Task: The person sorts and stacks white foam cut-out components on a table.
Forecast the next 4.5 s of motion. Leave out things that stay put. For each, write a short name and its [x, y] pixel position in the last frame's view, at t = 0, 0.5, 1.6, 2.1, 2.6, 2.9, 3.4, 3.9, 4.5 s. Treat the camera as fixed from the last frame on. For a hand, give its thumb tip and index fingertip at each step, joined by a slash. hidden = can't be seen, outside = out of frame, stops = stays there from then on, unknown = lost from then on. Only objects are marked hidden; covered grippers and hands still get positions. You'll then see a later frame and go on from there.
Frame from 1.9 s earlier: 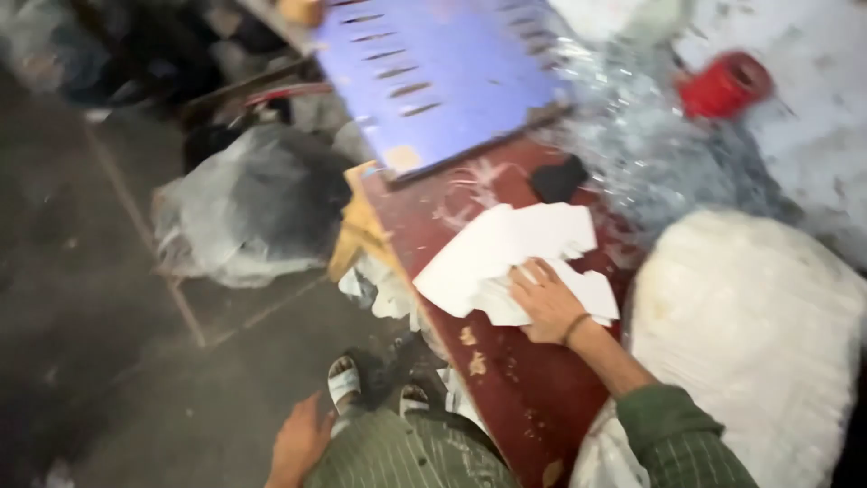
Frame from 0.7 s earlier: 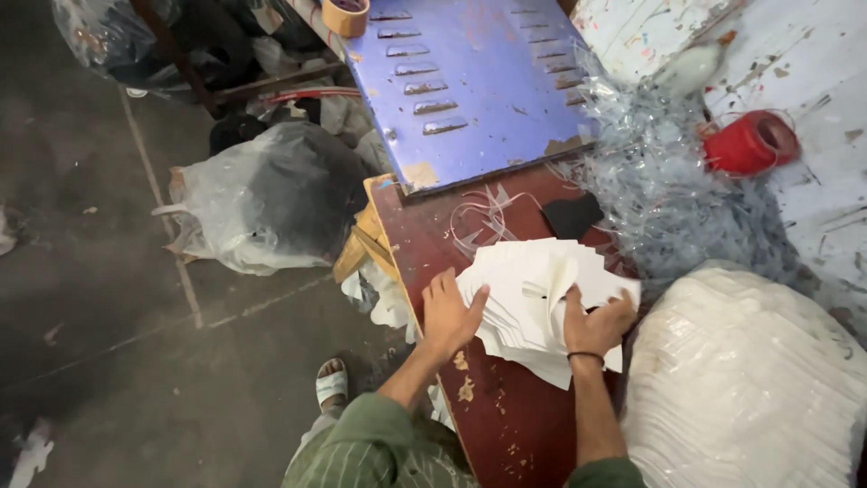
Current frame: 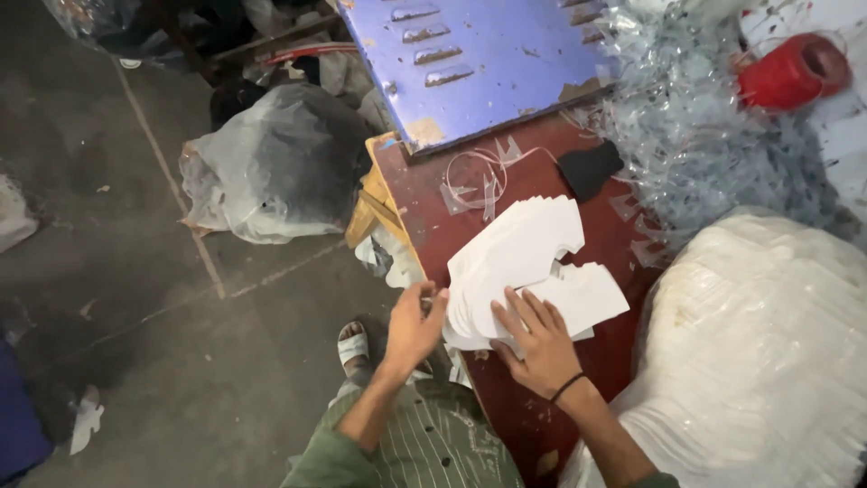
pile of white foam cut-outs: [526, 274] [444, 312] stops
aligned bunch of white foam cut-outs: hidden hidden [383, 352] hidden hidden hidden [303, 416] [248, 397] [289, 430]
left hand: [452, 300]/[434, 289] [429, 304]/[450, 291] [372, 369]/[393, 357] unknown
right hand: [508, 331]/[496, 302] [563, 320]/[566, 301] [390, 416]/[381, 385] unknown

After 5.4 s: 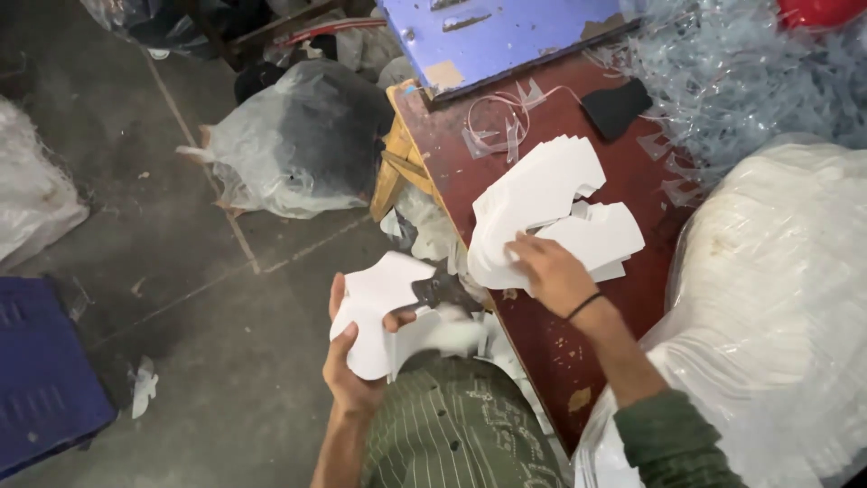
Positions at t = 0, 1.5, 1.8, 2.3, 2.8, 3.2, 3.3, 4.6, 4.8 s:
aligned bunch of white foam cut-outs: [379, 314] [397, 301] [343, 308] [388, 298] [380, 319] [389, 306] [376, 314] [390, 287] [370, 321]
left hand: [351, 325]/[346, 271] [365, 326]/[360, 269] [353, 333]/[338, 275] [360, 335]/[361, 274] [313, 325]/[346, 268] [350, 330]/[353, 277] [338, 329]/[340, 274] [366, 325]/[358, 260] [335, 329]/[348, 258]
right hand: [519, 257]/[516, 240] [500, 257]/[501, 239] [593, 231]/[580, 221] [495, 280]/[501, 257] [586, 222]/[583, 213] [499, 278]/[501, 257] [517, 275]/[516, 248] [428, 336]/[422, 313] [431, 341]/[437, 292]

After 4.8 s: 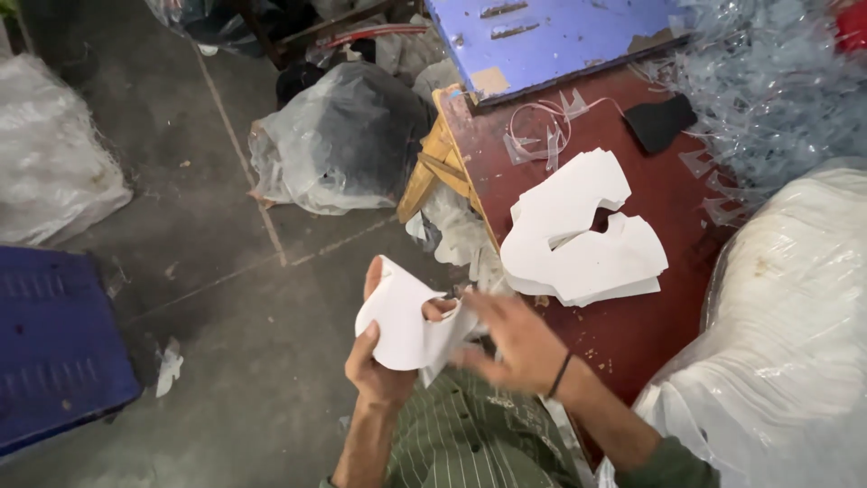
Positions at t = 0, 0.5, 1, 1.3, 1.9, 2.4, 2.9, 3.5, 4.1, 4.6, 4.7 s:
aligned bunch of white foam cut-outs: [404, 319] [408, 308] [404, 307] [406, 317] [466, 285] [427, 312] [380, 316] [426, 339] [410, 271] [439, 259] [450, 249]
left hand: [371, 324]/[384, 256] [374, 316]/[376, 252] [359, 325]/[370, 257] [381, 328]/[379, 257] [440, 334]/[426, 262] [406, 348]/[406, 275] [363, 348]/[354, 265] [366, 338]/[380, 287] [391, 284]/[394, 232] [447, 278]/[465, 232] [454, 270]/[454, 205]
right hand: [462, 343]/[470, 295] [509, 292]/[516, 252] [472, 338]/[469, 312] [544, 258]/[548, 237] [446, 337]/[443, 324] [448, 343]/[434, 302] [463, 345]/[455, 302] [485, 323]/[466, 293] [522, 238]/[525, 218] [616, 237]/[623, 227] [573, 253]/[577, 241]

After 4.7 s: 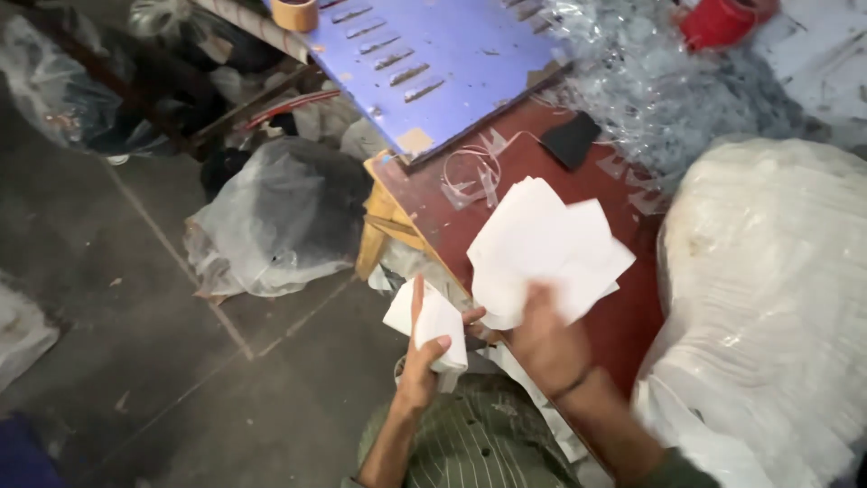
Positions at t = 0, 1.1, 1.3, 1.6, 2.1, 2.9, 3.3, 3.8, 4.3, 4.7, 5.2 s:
aligned bunch of white foam cut-outs: [431, 323] [426, 322] [426, 337] [365, 333] [434, 335] [353, 347] [394, 347] [380, 342] [405, 341] [400, 346] [397, 337]
left hand: [440, 343]/[424, 280] [423, 352]/[403, 278] [390, 357]/[393, 285] [358, 369]/[339, 286] [416, 354]/[404, 296] [348, 376]/[332, 302] [365, 360]/[362, 297] [327, 364]/[344, 294] [396, 371]/[375, 295] [398, 379]/[367, 299] [385, 371]/[359, 302]
right hand: [539, 297]/[539, 285] [515, 319]/[510, 302] [504, 318]/[499, 287] [520, 309]/[517, 288] [487, 345]/[474, 329] [568, 281]/[557, 271] [471, 319]/[478, 291] [536, 297]/[529, 289] [525, 303]/[518, 302] [536, 281]/[536, 275] [485, 340]/[471, 313]

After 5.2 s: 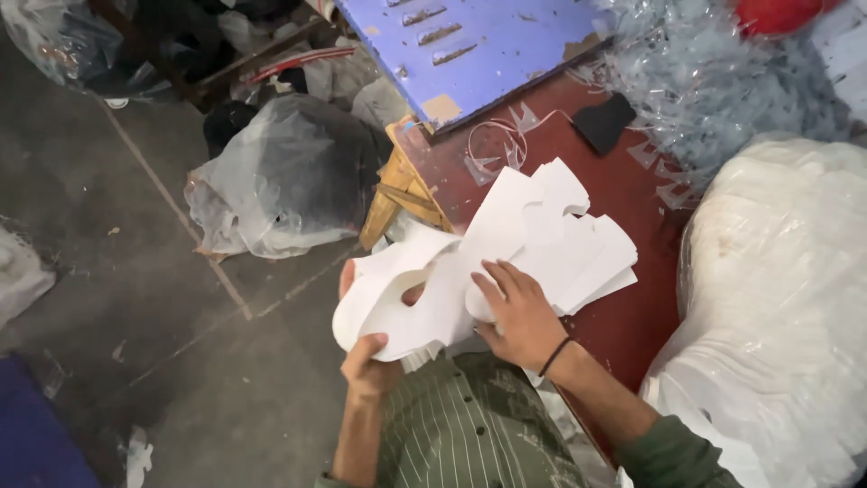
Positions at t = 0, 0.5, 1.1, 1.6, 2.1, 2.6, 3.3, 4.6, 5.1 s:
aligned bunch of white foam cut-outs: [396, 301] [366, 320] [370, 319] [405, 345] [370, 329] [395, 315] [415, 311] [378, 323] [377, 316]
left hand: [380, 335]/[358, 261] [352, 329]/[333, 279] [357, 333]/[346, 270] [371, 377]/[398, 284] [323, 352]/[340, 273] [379, 339]/[368, 264] [378, 325]/[382, 260] [389, 342]/[362, 275] [349, 330]/[343, 266]
right hand: [486, 312]/[475, 283] [482, 315]/[471, 306] [423, 359]/[422, 293] [439, 299]/[424, 262] [459, 341]/[463, 322] [521, 285]/[527, 264] [524, 300]/[520, 282] [554, 268]/[552, 255] [539, 294]/[530, 273]

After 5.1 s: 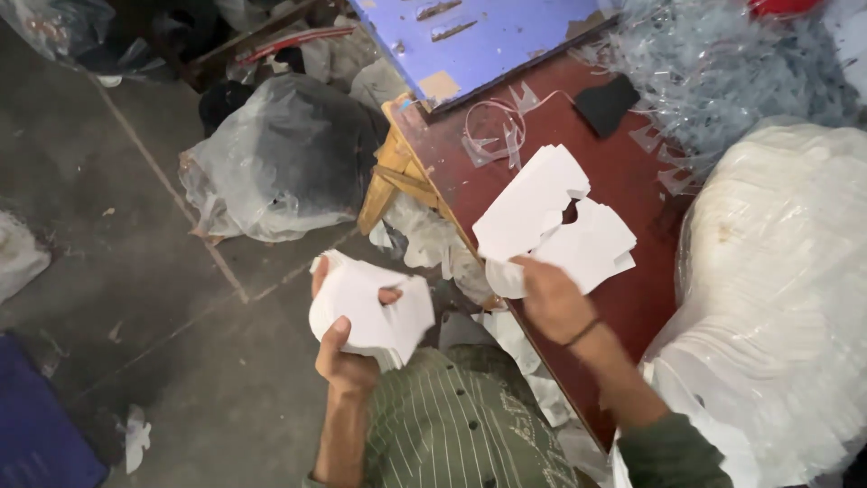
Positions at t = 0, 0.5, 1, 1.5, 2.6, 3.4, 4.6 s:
aligned bunch of white foam cut-outs: [368, 309] [410, 312] [385, 297] [396, 300] [408, 292] [376, 308] [343, 311]
left hand: [339, 324]/[333, 258] [385, 334]/[377, 264] [367, 326]/[352, 258] [395, 317]/[379, 255] [401, 331]/[382, 269] [365, 334]/[349, 263] [336, 340]/[306, 269]
right hand: [534, 286]/[525, 264] [457, 292]/[473, 255] [519, 285]/[514, 262] [562, 256]/[559, 246] [420, 355]/[405, 342] [479, 303]/[474, 261] [514, 294]/[504, 265]

